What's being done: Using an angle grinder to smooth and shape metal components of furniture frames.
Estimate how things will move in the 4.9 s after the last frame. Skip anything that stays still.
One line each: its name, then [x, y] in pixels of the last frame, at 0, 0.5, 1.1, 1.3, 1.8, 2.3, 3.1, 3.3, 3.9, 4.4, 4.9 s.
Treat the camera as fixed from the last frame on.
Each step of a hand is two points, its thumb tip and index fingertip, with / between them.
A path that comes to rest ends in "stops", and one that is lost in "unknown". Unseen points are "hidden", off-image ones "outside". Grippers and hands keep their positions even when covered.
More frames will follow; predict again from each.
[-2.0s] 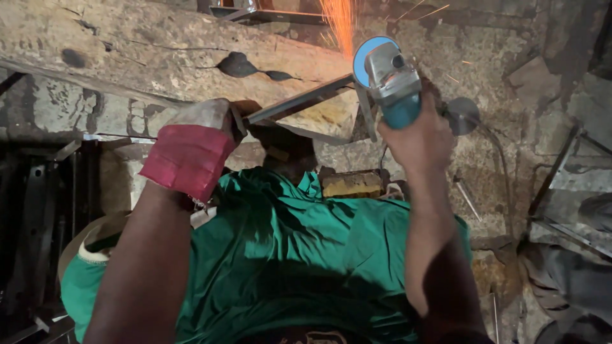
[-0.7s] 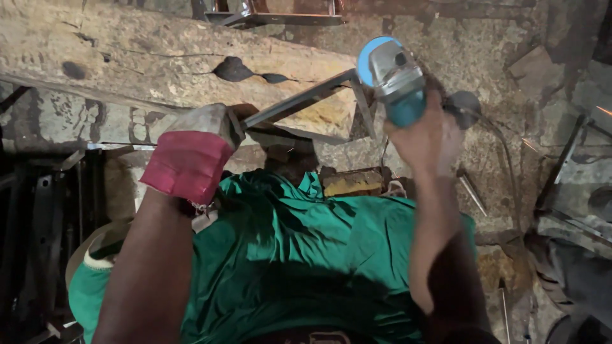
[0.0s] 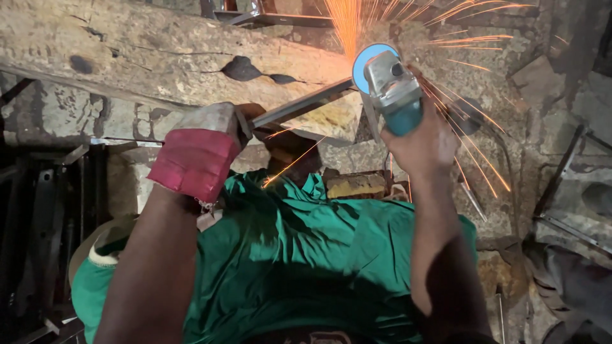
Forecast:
teal angle grinder with blue disc: [396, 93] [395, 91] [394, 89] [395, 89] [389, 88] [402, 79] [398, 104] [396, 103] [402, 107] [402, 99] [408, 87]
welded steel furniture frame: [304, 102] [303, 100] [305, 98] [306, 100] [303, 97] [303, 100] [295, 99] [298, 100] [298, 98] [292, 96] [290, 95]
left hand: [234, 120]/[251, 116] [235, 117]/[255, 112] [240, 120]/[260, 111] [242, 116]/[261, 108] [250, 123]/[266, 116] [246, 121]/[263, 113] [240, 117]/[256, 111] [241, 119]/[256, 112] [242, 120]/[257, 112] [239, 118]/[251, 112] [233, 118]/[248, 108]
right hand: [384, 129]/[422, 97] [385, 129]/[422, 100] [383, 125]/[418, 97] [384, 125]/[424, 89] [379, 127]/[416, 90] [388, 119]/[428, 83] [387, 141]/[406, 122] [385, 138]/[401, 118] [386, 135]/[403, 119] [392, 136]/[409, 115] [396, 130]/[428, 108]

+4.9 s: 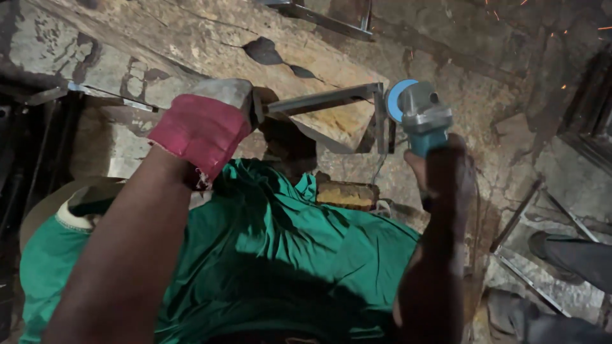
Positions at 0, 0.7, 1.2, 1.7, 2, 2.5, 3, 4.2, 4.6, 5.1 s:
teal angle grinder with blue disc: [426, 119] [420, 107] [414, 105] [417, 102] [409, 101] [410, 101] [428, 122] [416, 127] [423, 132] [427, 109]
welded steel furniture frame: [323, 98] [327, 101] [326, 100] [329, 98] [325, 98] [328, 98] [335, 108] hidden hidden hidden
left hand: [259, 105]/[275, 99] [266, 107]/[280, 104] [272, 104]/[285, 104] [270, 109]/[282, 108] [267, 106]/[283, 105] [267, 110]/[281, 106] [274, 111]/[284, 110] unknown
right hand: [406, 156]/[438, 143] [399, 141]/[435, 124] [395, 137]/[433, 118] [394, 130]/[429, 114] [392, 130]/[428, 112] [393, 130]/[434, 108] [407, 156]/[449, 125] [400, 162]/[438, 131] [405, 165]/[443, 141] [407, 143]/[446, 114]

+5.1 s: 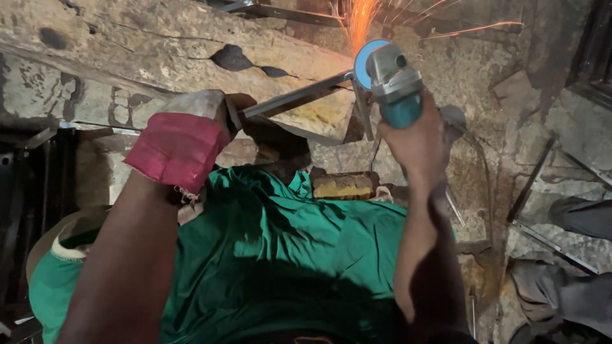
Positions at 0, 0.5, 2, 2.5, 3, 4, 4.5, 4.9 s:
teal angle grinder with blue disc: [396, 86] [394, 80] [410, 90] [396, 109] [392, 110] [407, 111] [393, 92] [395, 93]
right hand: [382, 125]/[417, 87] [380, 119]/[416, 93] [396, 131]/[434, 98] [388, 150]/[405, 126] [382, 147]/[406, 122] [394, 149]/[427, 123] [379, 126]/[411, 104] [383, 130]/[416, 102]

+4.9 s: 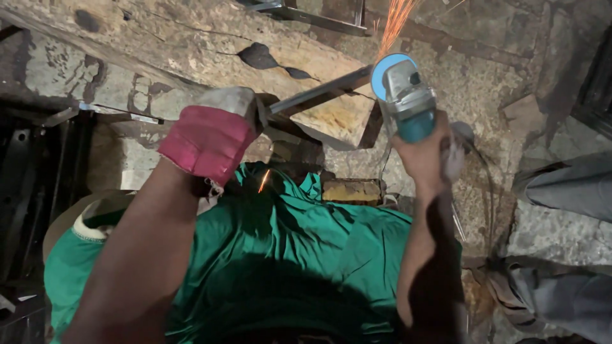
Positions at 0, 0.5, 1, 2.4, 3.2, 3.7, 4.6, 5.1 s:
teal angle grinder with blue disc: [411, 102] [419, 105] [414, 115] [432, 116] [413, 120] [412, 117] [407, 117] [401, 108]
welded steel furniture frame: [321, 91] [318, 105] [322, 105] [322, 108] [322, 106] stops
left hand: [263, 107]/[275, 107] [261, 110]/[275, 105] [255, 108]/[274, 104] [256, 112]/[268, 112] [250, 108]/[255, 105] [244, 110]/[243, 108] [216, 138]/[219, 135] [254, 107]/[256, 105]
right hand: [396, 137]/[431, 113] [404, 145]/[437, 122] [397, 149]/[432, 127] [410, 156]/[442, 132] [396, 153]/[434, 129] [394, 150]/[435, 123] [390, 147]/[431, 118] [385, 141]/[427, 112]

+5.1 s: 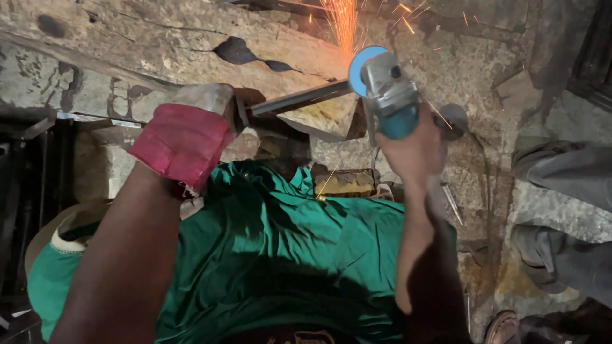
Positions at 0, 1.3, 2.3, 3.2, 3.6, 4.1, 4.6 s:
teal angle grinder with blue disc: [391, 97] [376, 106] [378, 110] [404, 100] [392, 83] [387, 89] [388, 88]
welded steel furniture frame: [305, 97] [280, 86] [285, 86] [295, 89] [292, 87] stops
left hand: [237, 107]/[241, 104] [217, 100]/[234, 95] [217, 107]/[234, 96] [222, 104]/[236, 101] [229, 100]/[244, 94] [230, 102]/[244, 97] [214, 106]/[226, 98]
right hand: [377, 131]/[419, 98] [365, 142]/[386, 123] [365, 145]/[385, 130] [387, 138]/[427, 102] [376, 120]/[414, 89] stops

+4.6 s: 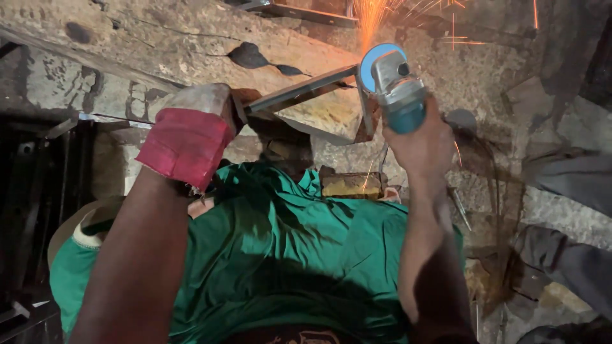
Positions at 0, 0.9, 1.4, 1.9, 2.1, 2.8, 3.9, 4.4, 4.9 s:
teal angle grinder with blue disc: [401, 93] [400, 95] [399, 88] [396, 86] [383, 90] [411, 91] [402, 101] [397, 101] [390, 101]
welded steel furniture frame: [303, 88] [304, 89] [305, 89] [302, 90] [300, 90] [311, 100] [308, 101] stops
left hand: [232, 109]/[243, 101] [236, 104]/[252, 96] [243, 115]/[252, 100] [233, 114]/[237, 110] [240, 113]/[254, 107] [244, 110]/[261, 106] [233, 126]/[228, 109] [244, 111]/[262, 106] [237, 118]/[247, 107]
right hand: [386, 127]/[426, 94] [386, 127]/[423, 94] [383, 116]/[419, 93] [380, 118]/[415, 94] [372, 124]/[414, 88] [399, 131]/[435, 101] [389, 134]/[428, 102] [384, 133]/[423, 103] [380, 133]/[417, 106]

